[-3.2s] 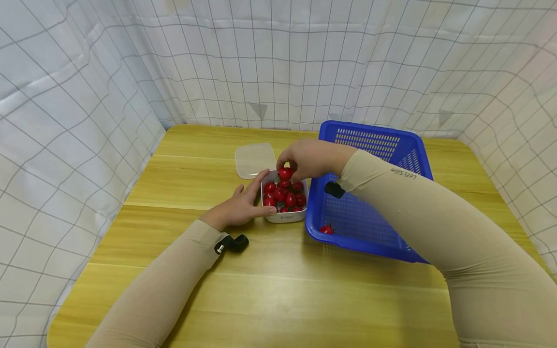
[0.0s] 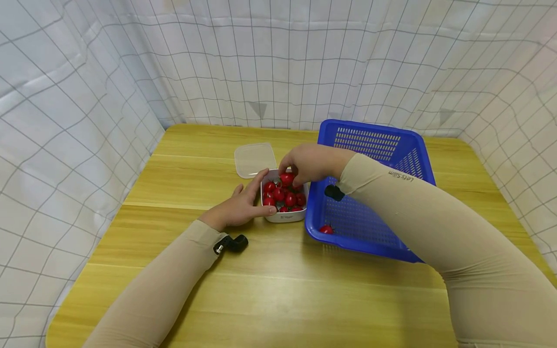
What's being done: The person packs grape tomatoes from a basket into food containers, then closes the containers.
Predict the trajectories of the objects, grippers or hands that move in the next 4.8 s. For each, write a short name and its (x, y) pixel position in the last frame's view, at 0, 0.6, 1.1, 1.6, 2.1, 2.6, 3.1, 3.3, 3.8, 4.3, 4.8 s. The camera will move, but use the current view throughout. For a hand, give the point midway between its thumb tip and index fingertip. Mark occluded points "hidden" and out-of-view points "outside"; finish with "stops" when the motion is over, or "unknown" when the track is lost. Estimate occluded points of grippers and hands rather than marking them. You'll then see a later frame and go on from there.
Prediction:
red grape tomato: hidden hidden hidden hidden hidden hidden (396, 196) (395, 195) (392, 194) (379, 184) (291, 171)
right hand: (279, 181) (279, 182) (278, 181) (276, 181) (273, 180) (269, 173) (340, 170) (377, 194) (387, 195) (371, 189) (282, 174)

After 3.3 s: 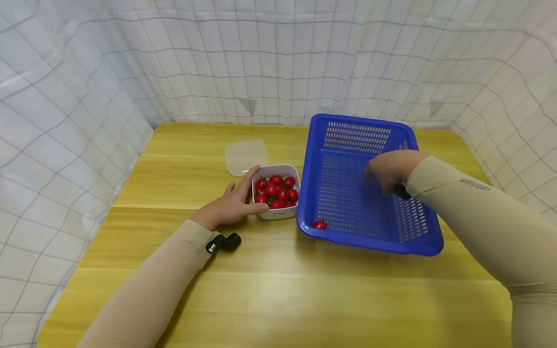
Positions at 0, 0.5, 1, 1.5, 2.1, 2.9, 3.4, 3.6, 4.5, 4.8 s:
red grape tomato: (385, 189) (382, 188) (369, 178) (279, 167) hidden hidden hidden hidden hidden hidden
red grape tomato: (319, 225) (319, 225) (319, 225) (319, 225) (319, 225) (328, 181) (305, 163) (290, 167) (272, 173) hidden
right hand: (368, 188) (378, 189) (362, 184) (271, 171) (316, 224) (320, 188) (296, 170) (281, 172) (263, 179) (256, 179)

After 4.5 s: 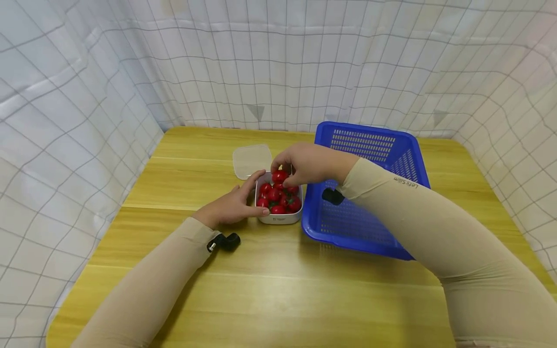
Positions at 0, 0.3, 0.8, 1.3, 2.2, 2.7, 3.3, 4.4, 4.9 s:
translucent square plastic lid: (252, 161) (252, 161) (252, 161) (252, 161) (250, 164) (253, 164) (250, 164) (253, 143) (261, 157)
left hand: (258, 190) (256, 191) (228, 170) (227, 165) (233, 167) (238, 165) (235, 165) (232, 148) (239, 160)
right hand: (271, 182) (264, 183) (258, 151) (252, 158) (260, 171) (260, 167) (255, 167) (257, 143) (268, 154)

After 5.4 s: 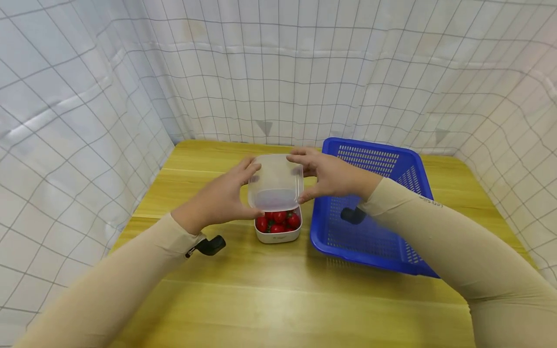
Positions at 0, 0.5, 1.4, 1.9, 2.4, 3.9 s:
translucent square plastic lid: (276, 182) (282, 187) (274, 197) (277, 208) (279, 212) (274, 210)
left hand: (254, 187) (259, 190) (255, 199) (258, 219) (265, 217) (259, 210)
right hand: (283, 178) (285, 178) (277, 201) (279, 220) (281, 210) (276, 212)

